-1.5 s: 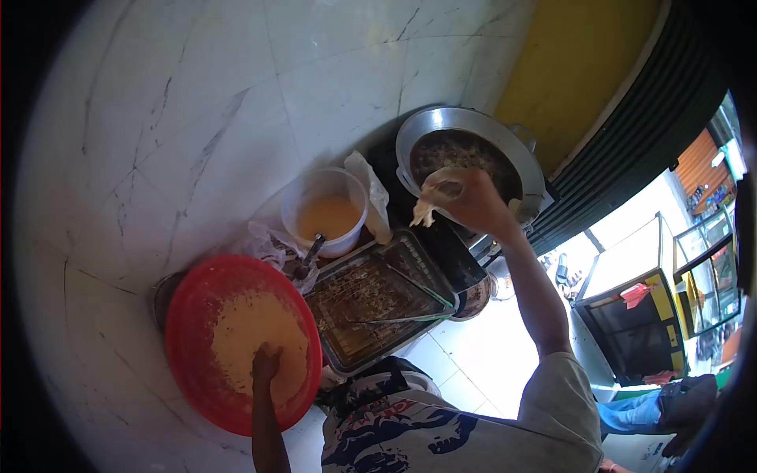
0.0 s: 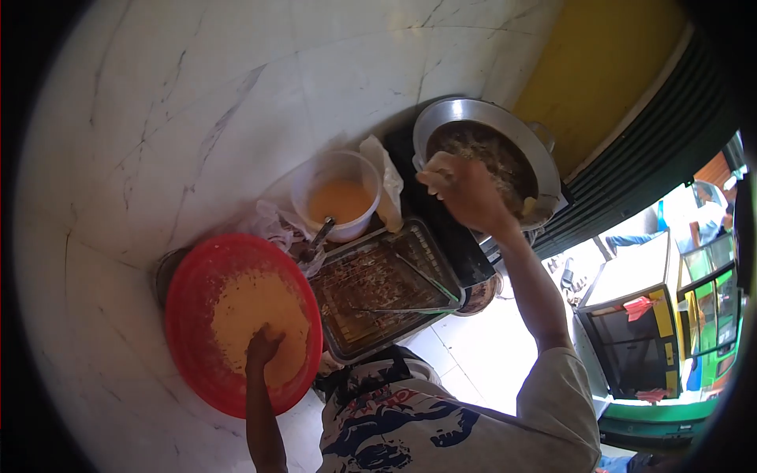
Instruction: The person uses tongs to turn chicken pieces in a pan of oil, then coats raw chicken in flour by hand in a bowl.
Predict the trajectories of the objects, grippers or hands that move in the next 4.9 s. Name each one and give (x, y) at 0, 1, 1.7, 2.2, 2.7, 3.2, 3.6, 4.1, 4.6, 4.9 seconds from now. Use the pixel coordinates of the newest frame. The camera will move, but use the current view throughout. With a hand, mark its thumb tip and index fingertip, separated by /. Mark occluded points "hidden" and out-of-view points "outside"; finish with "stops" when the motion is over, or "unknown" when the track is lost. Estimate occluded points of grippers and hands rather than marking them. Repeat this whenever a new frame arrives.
metal tongs: (419, 296) (419, 296) (419, 296) (408, 288) (448, 305) (542, 258) (560, 178) (542, 153) (517, 157) (503, 155)
left hand: (284, 336)/(264, 323) (209, 351)/(198, 345) (267, 347)/(255, 337) (311, 348)/(295, 334) (323, 355)/(309, 340) (329, 315)/(308, 307) (322, 305)/(307, 308) (320, 304)/(307, 313) stops
right hand: (429, 175)/(429, 178) (266, 285)/(265, 262) (418, 319)/(417, 270) (418, 313)/(422, 271) (461, 341)/(465, 324) (565, 308)/(572, 279) (600, 203)/(596, 175) (576, 158)/(565, 139) (553, 166)/(542, 146) (538, 172)/(529, 141)

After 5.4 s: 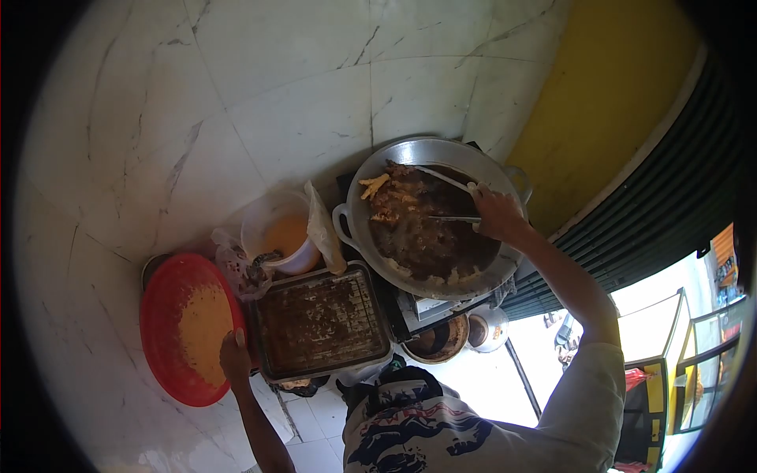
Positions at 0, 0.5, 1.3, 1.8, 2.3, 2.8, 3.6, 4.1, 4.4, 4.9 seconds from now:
metal tongs: (453, 199) (487, 171) (443, 171) (441, 181) (453, 181) (456, 196) (454, 204) (460, 192) (453, 188) (468, 184)
fried chicken piece: hidden hidden hidden (392, 178) (401, 172) (404, 191) (407, 196) (416, 191) (422, 188) (431, 182)
right hand: (479, 226)/(476, 186) (524, 189)/(520, 166) (475, 184)/(474, 167) (473, 196)/(469, 175) (488, 204)/(487, 178) (497, 224)/(497, 200) (494, 224)/(499, 208) (489, 215)/(494, 196) (473, 208)/(481, 193) (494, 205)/(500, 190)

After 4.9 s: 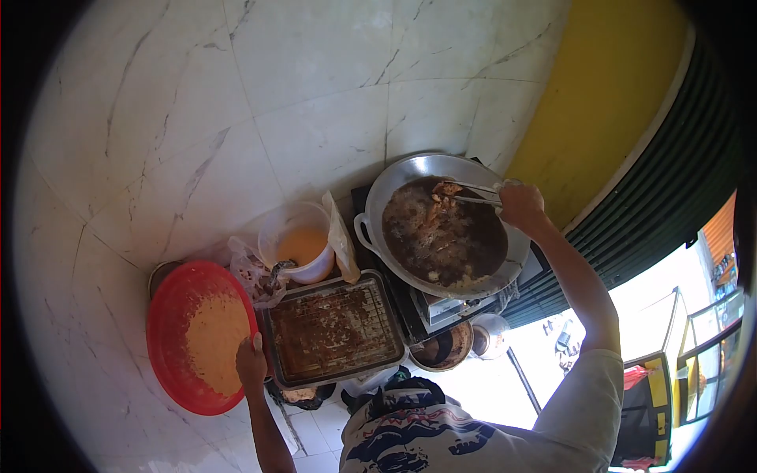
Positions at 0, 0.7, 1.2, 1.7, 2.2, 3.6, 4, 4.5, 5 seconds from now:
metal tongs: (477, 194) (484, 206) (488, 209) (486, 209) (492, 216) (491, 216) (488, 213) (399, 270) (377, 288)
fried chicken piece: (445, 193) (447, 207) (449, 207) (448, 207) (451, 218) (445, 218) (440, 211) (351, 279) (362, 321)
right hand: (501, 212)/(506, 199) (508, 223)/(514, 214) (509, 226)/(515, 211) (511, 228)/(519, 218) (518, 232)/(519, 212) (521, 231)/(521, 214) (520, 228)/(520, 210) (447, 272)/(438, 252) (418, 288)/(419, 280)

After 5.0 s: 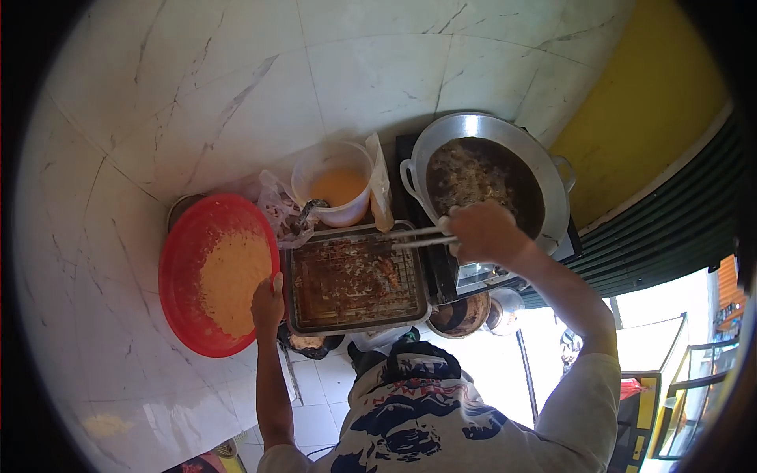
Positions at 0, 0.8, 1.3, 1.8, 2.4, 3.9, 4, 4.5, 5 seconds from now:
metal tongs: (419, 238) (495, 189) (496, 176) (497, 183) (495, 178) (423, 248) (415, 261) (495, 185) (518, 181)
fried chicken piece: hidden hidden hidden hidden (448, 163) (372, 248) (380, 268) (370, 256) (370, 256)
right hand: (462, 245)/(463, 236) (526, 209)/(527, 194) (519, 198)/(526, 181) (518, 207)/(523, 185) (521, 203)/(528, 185) (468, 254)/(461, 238) (456, 262)/(452, 252) (536, 213)/(543, 198) (549, 202)/(550, 186)

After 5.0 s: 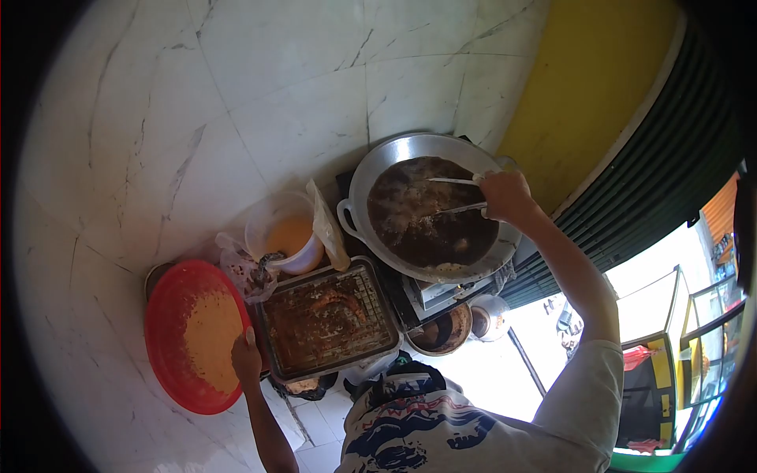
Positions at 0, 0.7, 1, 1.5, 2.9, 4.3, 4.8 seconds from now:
metal tongs: (457, 195) (451, 188) (494, 195) (468, 195) (472, 223) (447, 232) (368, 295)
fried chicken piece: hidden hidden hidden hidden (427, 221) (403, 228) (342, 305)
right hand: (493, 208)/(491, 192) (478, 201)/(484, 176) (517, 212)/(526, 193) (490, 221)/(495, 193) (512, 239)/(514, 232) (491, 251)/(486, 224) (409, 292)/(407, 284)

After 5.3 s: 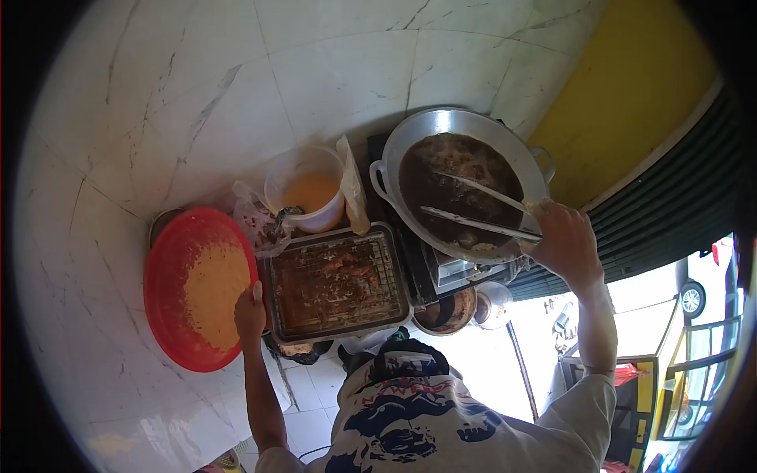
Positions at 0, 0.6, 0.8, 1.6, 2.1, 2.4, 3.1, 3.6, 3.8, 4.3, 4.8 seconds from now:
metal tongs: (480, 208) (489, 202) (486, 187) (503, 165) (509, 191) (508, 207) (499, 217) (481, 196) (496, 189) (491, 165) (499, 151)
right hand: (526, 243)/(535, 207) (512, 231)/(518, 205) (503, 218)/(514, 195) (515, 190)/(525, 177) (521, 214)/(533, 201) (524, 229)/(531, 217) (527, 244)/(529, 221) (511, 227)/(512, 198) (529, 213)/(531, 189) (508, 194)/(516, 180) (516, 177)/(524, 168)

